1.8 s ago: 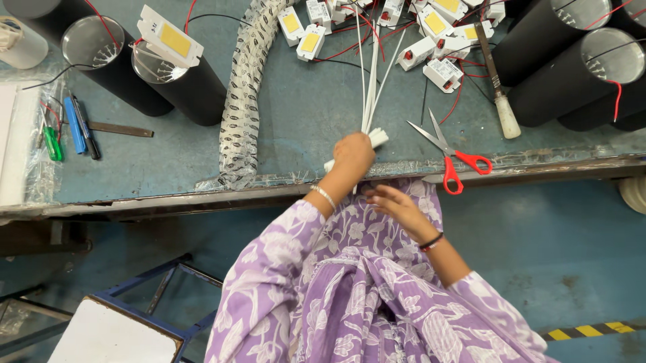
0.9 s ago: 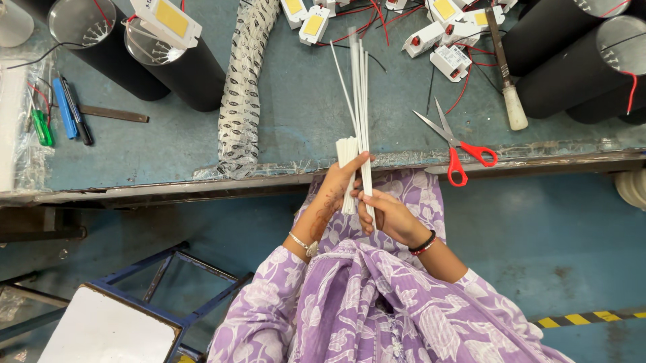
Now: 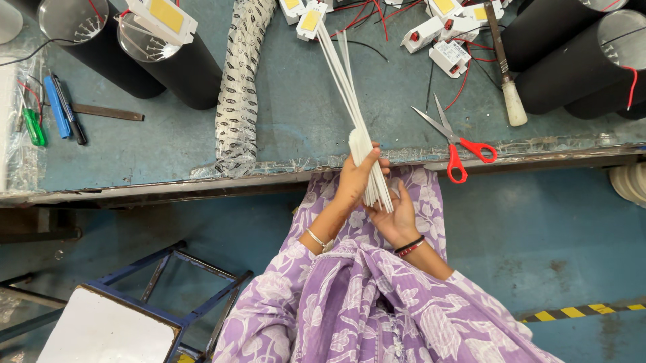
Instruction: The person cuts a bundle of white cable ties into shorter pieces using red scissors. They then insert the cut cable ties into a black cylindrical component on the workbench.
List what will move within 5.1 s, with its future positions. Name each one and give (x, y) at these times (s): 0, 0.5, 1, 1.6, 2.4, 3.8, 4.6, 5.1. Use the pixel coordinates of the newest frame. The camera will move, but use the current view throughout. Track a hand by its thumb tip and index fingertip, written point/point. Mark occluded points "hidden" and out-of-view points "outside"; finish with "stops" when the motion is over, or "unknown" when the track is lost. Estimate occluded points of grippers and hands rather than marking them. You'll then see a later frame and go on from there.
bundle of white cable ties: (363, 149) (383, 141) (372, 121) (381, 127) (386, 124) (373, 137) (357, 151) (350, 162)
red-handled scissors: (454, 141) (454, 141) (454, 141) (454, 141) (454, 141) (454, 141) (459, 143) (431, 176)
left hand: (376, 150)/(377, 146) (395, 153)/(395, 142) (378, 134)/(380, 121) (374, 145)/(376, 123) (416, 139)/(372, 87) (386, 142)/(383, 153) (373, 151)/(365, 161) (365, 164)/(361, 174)
right hand: (402, 181)/(379, 182) (402, 163)/(378, 159) (388, 149)/(412, 106) (350, 131)/(362, 138) (356, 132)/(355, 113) (347, 190)/(361, 191) (460, 170)/(473, 148) (434, 200)/(438, 190)

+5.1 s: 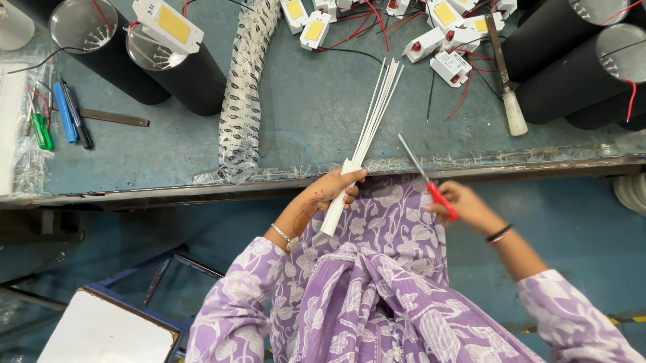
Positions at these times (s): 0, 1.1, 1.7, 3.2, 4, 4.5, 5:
bundle of white cable ties: (350, 169) (339, 161) (340, 162) (407, 156) (371, 114) (370, 119) (370, 122)
red-handled scissors: (430, 185) (366, 180) (366, 180) (489, 143) stops
left hand: (365, 172)/(361, 182) (355, 168)/(352, 177) (354, 171)/(350, 179) (408, 163)/(396, 158) (392, 118)/(386, 120) (389, 122)/(383, 117) (391, 126)/(381, 125)
right hand: (432, 208)/(436, 198) (365, 206)/(370, 202) (366, 201)/(368, 198) (395, 181)/(381, 184) (369, 147)/(362, 130) (374, 150)/(372, 140) (372, 148)/(369, 138)

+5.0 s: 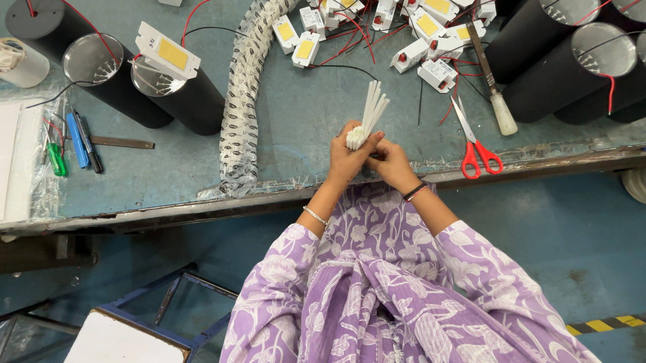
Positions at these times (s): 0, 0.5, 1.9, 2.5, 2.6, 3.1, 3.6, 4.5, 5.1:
bundle of white cable ties: (359, 133) (358, 134) (357, 156) (350, 165) (351, 167) (342, 164) (333, 165) (326, 153) (326, 153)
red-handled scissors: (473, 144) (473, 144) (477, 142) (393, 204) (384, 196) (370, 187) (370, 179) (369, 175) (367, 174)
left hand: (378, 135)/(369, 135) (376, 133)/(366, 138) (373, 162)/(360, 171) (367, 174)/(351, 178) (367, 178)/(350, 180) (362, 172)/(346, 172) (361, 169)/(346, 167) (355, 158)/(340, 156) (354, 161)/(339, 157)
right hand: (365, 157)/(361, 148) (366, 164)/(360, 145) (475, 173)/(489, 156) (393, 229)/(398, 220) (383, 219)/(389, 213) (367, 207)/(374, 201) (369, 194)/(374, 203) (365, 193)/(375, 200) (365, 192)/(373, 197)

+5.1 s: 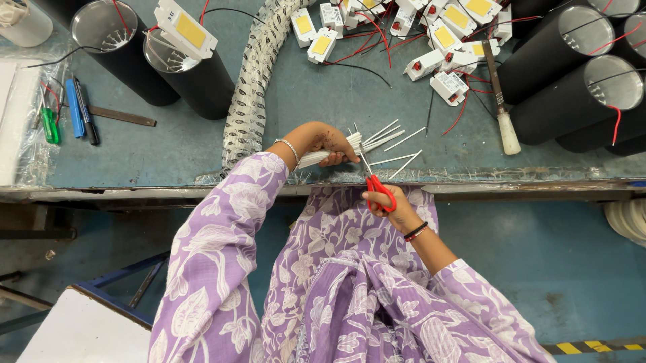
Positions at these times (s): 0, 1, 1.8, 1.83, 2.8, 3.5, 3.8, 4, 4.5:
bundle of white cable ties: (331, 151) (330, 154) (328, 158) (328, 157) (336, 146) (384, 142) (394, 141) (404, 139) (400, 140)
red-handled scissors: (371, 176) (372, 178) (373, 181) (372, 181) (454, 169) (495, 151) stops
left hand: (358, 163)/(344, 157) (359, 167)/(345, 160) (358, 169)/(342, 163) (357, 169)/(342, 163) (368, 143)/(349, 143) (413, 144)/(398, 135) (423, 144)/(409, 125) (418, 155)/(400, 119) (399, 155)/(386, 124)
right hand: (366, 194)/(373, 200) (365, 197)/(372, 202) (365, 198)/(374, 203) (365, 198)/(374, 203) (441, 191)/(451, 195) (411, 168)/(416, 167) (414, 159)/(419, 159) (416, 160)/(422, 164) (420, 159)/(425, 166)

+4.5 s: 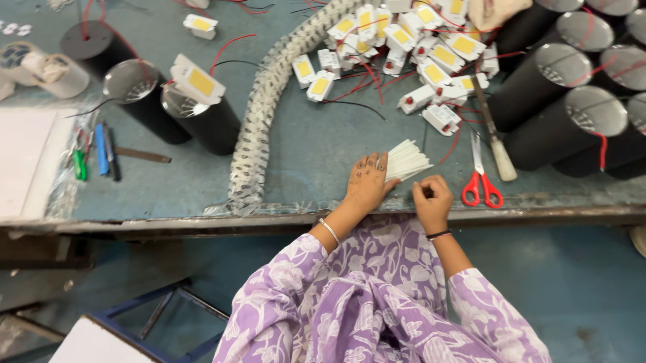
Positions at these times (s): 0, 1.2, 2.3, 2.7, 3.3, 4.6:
long patterned plastic packet: (260, 103) (280, 62) (368, 305) (438, 213) (483, 188) outside
left hand: (396, 179)/(382, 150) (288, 109)/(283, 86) (324, 288)/(316, 256) (420, 243)/(420, 188) (461, 237)/(445, 190) (344, 262)/(345, 247)
right hand: (417, 183)/(421, 189) (430, 164)/(440, 159) outside (443, 64)/outside (411, 262)/(422, 220) outside

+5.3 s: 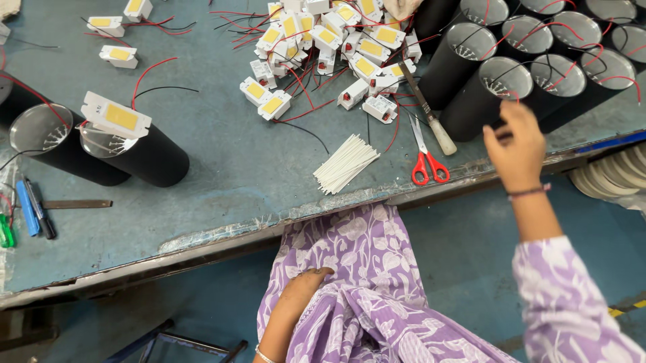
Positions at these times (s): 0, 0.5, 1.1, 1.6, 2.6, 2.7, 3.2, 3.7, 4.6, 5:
black cylindrical housing with wires: (485, 99) (505, 89) (342, 172) (297, 184) (313, 185) (312, 184) (307, 180) stops
left hand: (318, 282)/(331, 271) (328, 285)/(327, 265) (332, 277)/(330, 260) (304, 237)/(301, 230) (326, 162)/(327, 154) (325, 162)/(326, 153) (341, 172)/(337, 169) (336, 168)/(333, 165) (330, 164)/(326, 162) (332, 164)/(329, 162)
right hand: (486, 129)/(500, 111) (499, 123)/(515, 111) (375, 199)/(378, 180) (332, 201)/(325, 185) (461, 235)/(468, 237) (471, 233)/(481, 238) (375, 163)/(368, 156) (379, 152)/(374, 152) (397, 119)/(404, 97) (398, 117)/(404, 97)

